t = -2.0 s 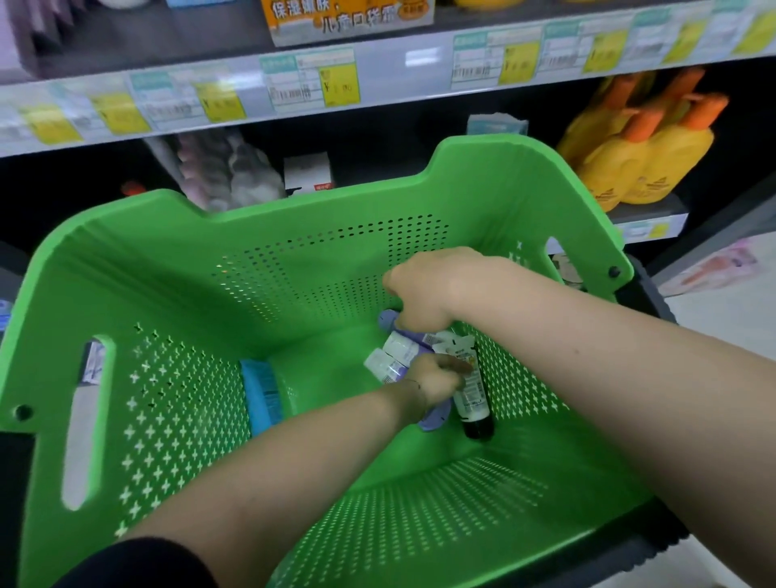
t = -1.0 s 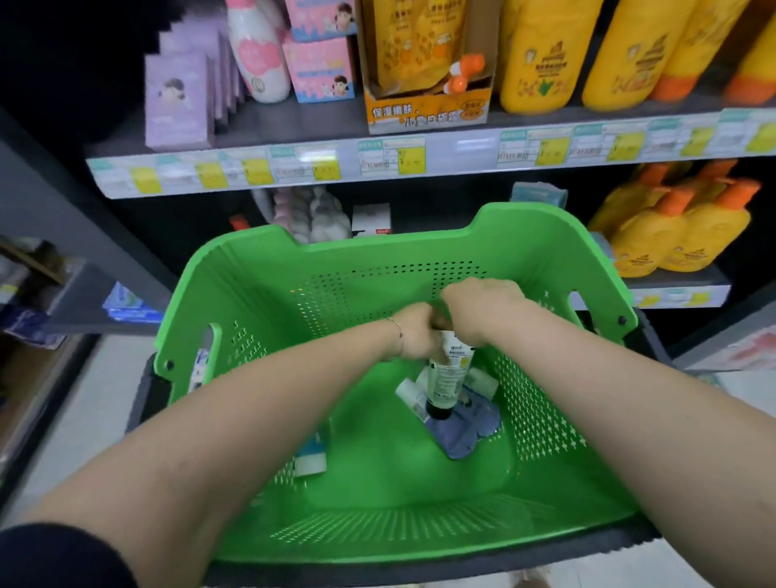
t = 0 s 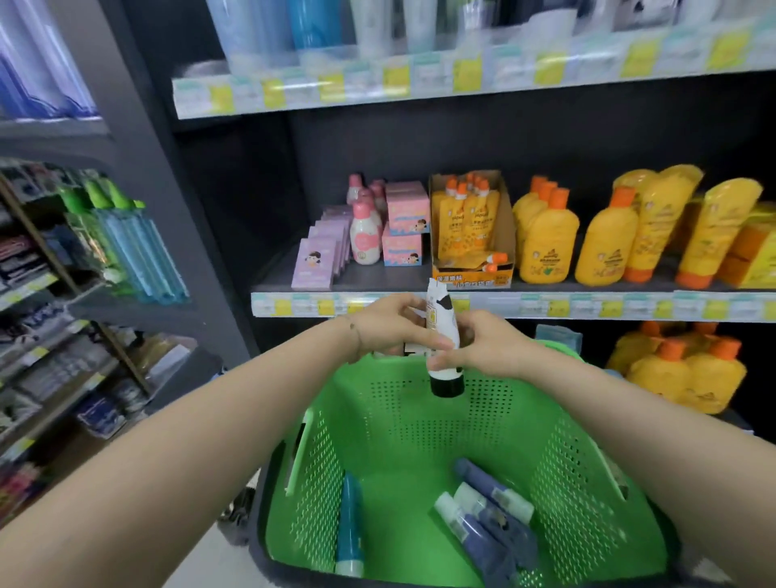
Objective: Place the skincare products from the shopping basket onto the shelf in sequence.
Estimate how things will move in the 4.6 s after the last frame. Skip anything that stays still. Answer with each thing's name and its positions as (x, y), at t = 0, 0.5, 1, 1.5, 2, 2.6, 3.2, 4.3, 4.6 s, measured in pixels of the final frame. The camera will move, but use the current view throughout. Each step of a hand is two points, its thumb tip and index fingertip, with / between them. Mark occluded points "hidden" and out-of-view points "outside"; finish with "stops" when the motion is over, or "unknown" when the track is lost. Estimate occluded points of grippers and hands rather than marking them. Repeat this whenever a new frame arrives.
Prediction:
white cartoon tube with black cap: (444, 338) (462, 232) (512, 104) outside outside outside outside outside outside
left hand: (449, 341)/(441, 317) (488, 240)/(456, 231) (528, 90)/(519, 87) outside outside outside outside (497, 154)/(495, 141) (444, 241)/(445, 227)
right hand: (421, 370)/(435, 350) (429, 265)/(480, 244) (507, 150)/(518, 111) outside outside (680, 1)/outside outside (509, 152)/(512, 141) (463, 244)/(465, 231)

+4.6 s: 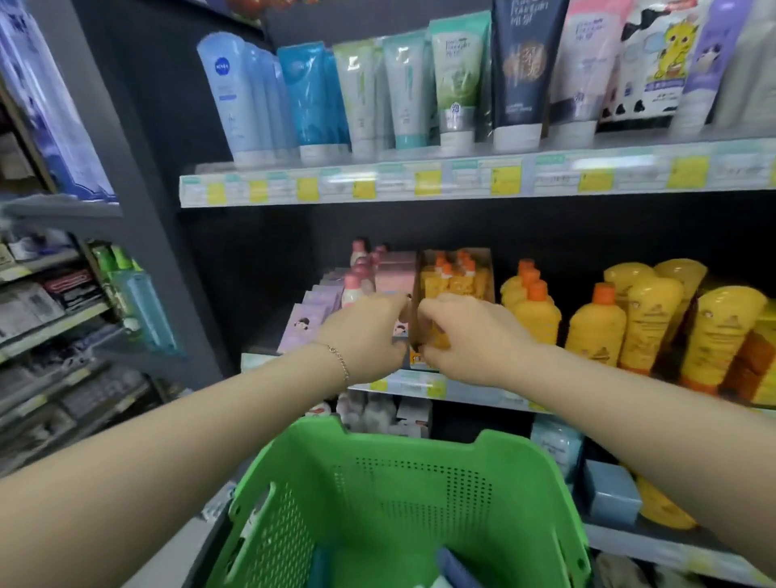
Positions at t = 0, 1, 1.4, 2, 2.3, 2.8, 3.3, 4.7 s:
purple tube with white cap: hidden outside outside outside outside outside outside (412, 440)
left hand: (401, 334)/(406, 318) (403, 528)/(406, 509) outside/(408, 563) outside outside outside outside (414, 481)/(411, 436)
right hand: (418, 339)/(422, 325) (423, 530)/(422, 516) (418, 541)/(426, 516) (424, 529)/(432, 503) (425, 528)/(435, 507) (426, 531)/(431, 502) (425, 527)/(431, 502) (397, 460)/(416, 445)

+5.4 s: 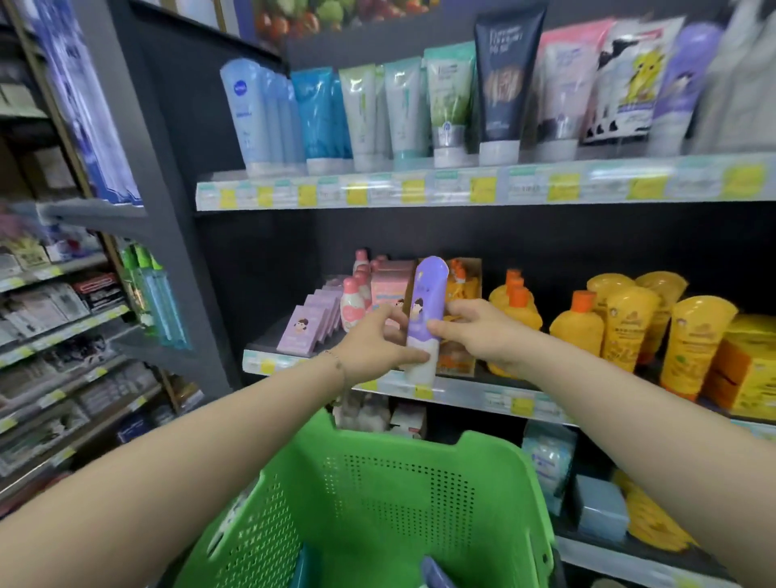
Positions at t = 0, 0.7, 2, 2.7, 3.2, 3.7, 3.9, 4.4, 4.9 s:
purple tube with white cap: (426, 319) (481, 209) (735, 31) (699, 69) (683, 87) (681, 87) (698, 85) (687, 87) (687, 87)
left hand: (425, 357)/(409, 330) (501, 245)/(468, 220) (746, 75)/(735, 45) (711, 119)/(701, 111) unknown
right hand: (426, 324)/(417, 320) (481, 217)/(485, 209) outside/(774, 27) (733, 47)/(710, 69) (737, 23)/(684, 77) (729, 25)/(686, 84) (737, 16)/(720, 67) (583, 109)/(583, 108) (426, 287)/(437, 287)

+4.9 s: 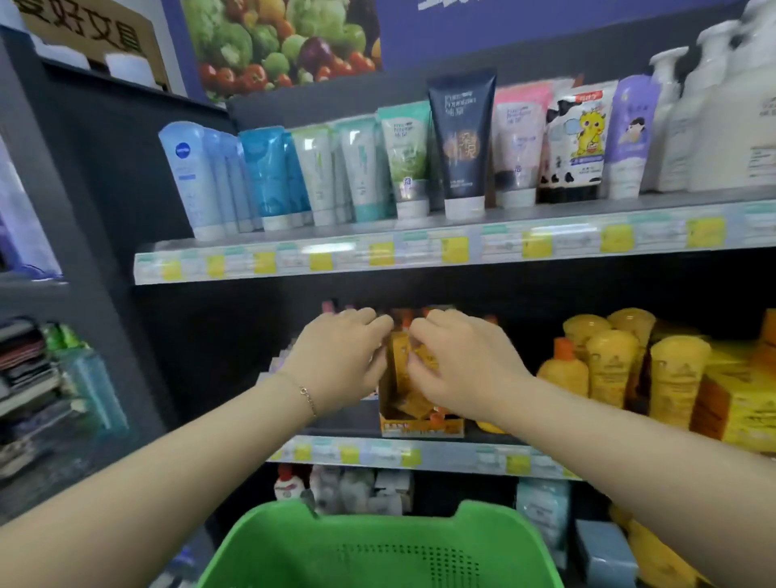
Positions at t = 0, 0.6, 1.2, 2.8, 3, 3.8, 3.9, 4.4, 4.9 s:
purple tube with white cap: hidden outside outside hidden outside (379, 563) (388, 537) (479, 385) (596, 212)
left hand: (387, 351)/(376, 350) (369, 518)/(379, 495) outside unknown
right hand: (409, 356)/(421, 354) (369, 506)/(377, 507) outside outside/(440, 585) outside/(437, 579) (402, 580)/(408, 541) (406, 569)/(407, 526) (481, 408)/(485, 390) (597, 227)/(598, 221)

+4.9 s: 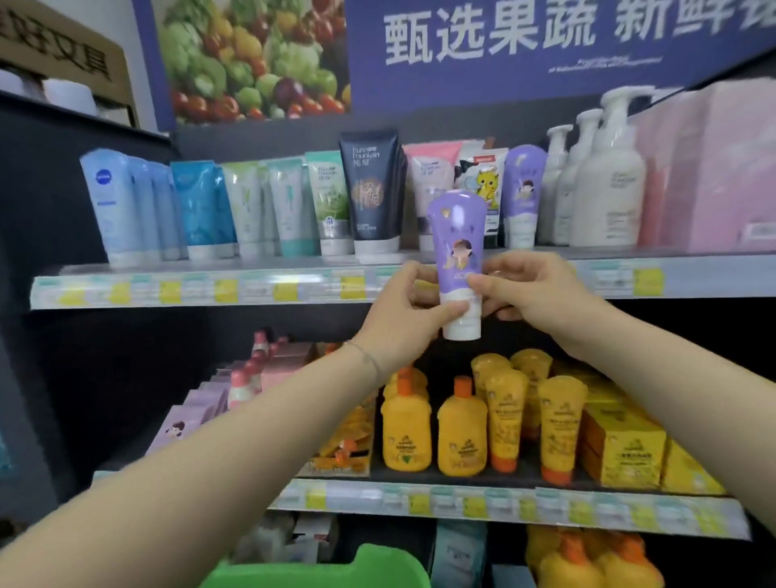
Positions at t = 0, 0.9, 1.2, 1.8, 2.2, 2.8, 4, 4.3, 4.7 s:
purple tube with white cap: (460, 264) (548, 171) (548, 185) (532, 196) (528, 195) (528, 195) hidden hidden hidden
left hand: (465, 302)/(449, 284) (551, 204)/(533, 188) (542, 213)/(531, 212) (523, 220)/(520, 219) (517, 202)/(511, 201) (412, 287)/(414, 272) (258, 559)/(266, 543) outside outside
right hand: (464, 278)/(466, 272) (549, 192)/(564, 176) (536, 215)/(534, 210) (529, 223)/(525, 222) (536, 217)/(534, 208) (410, 278)/(418, 276) (253, 561)/(266, 558) outside outside

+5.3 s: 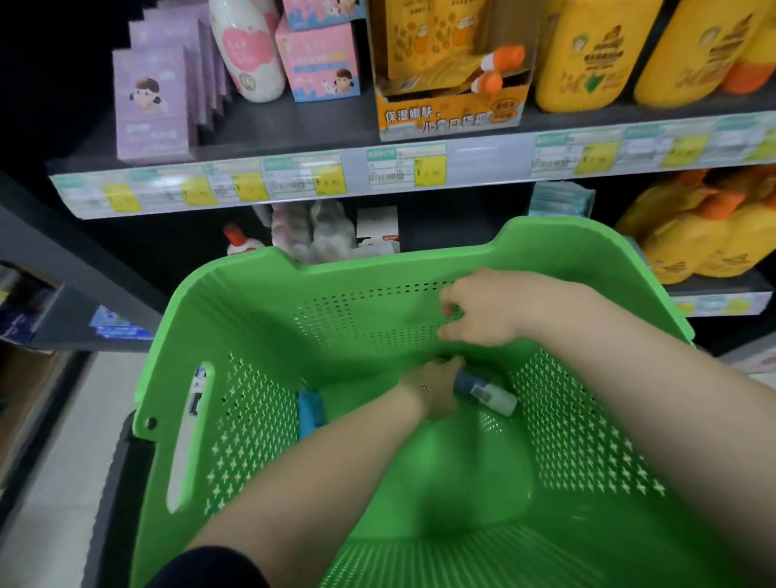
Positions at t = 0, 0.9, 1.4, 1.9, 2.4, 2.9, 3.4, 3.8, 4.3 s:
purple tube with white cap: (475, 388) (470, 406) (444, 411) (426, 365) (380, 306) (391, 204) outside hidden hidden
left hand: (446, 397)/(461, 367) (457, 397)/(456, 391) (441, 408)/(434, 361) (422, 366)/(429, 345) (376, 300)/(372, 260) (394, 280)/(356, 214) (617, 53)/outside outside unknown
right hand: (438, 329)/(447, 317) (431, 331)/(437, 298) (429, 326)/(435, 294) (449, 325)/(439, 299) (386, 340)/(364, 279) (393, 247)/(381, 183) outside outside unknown

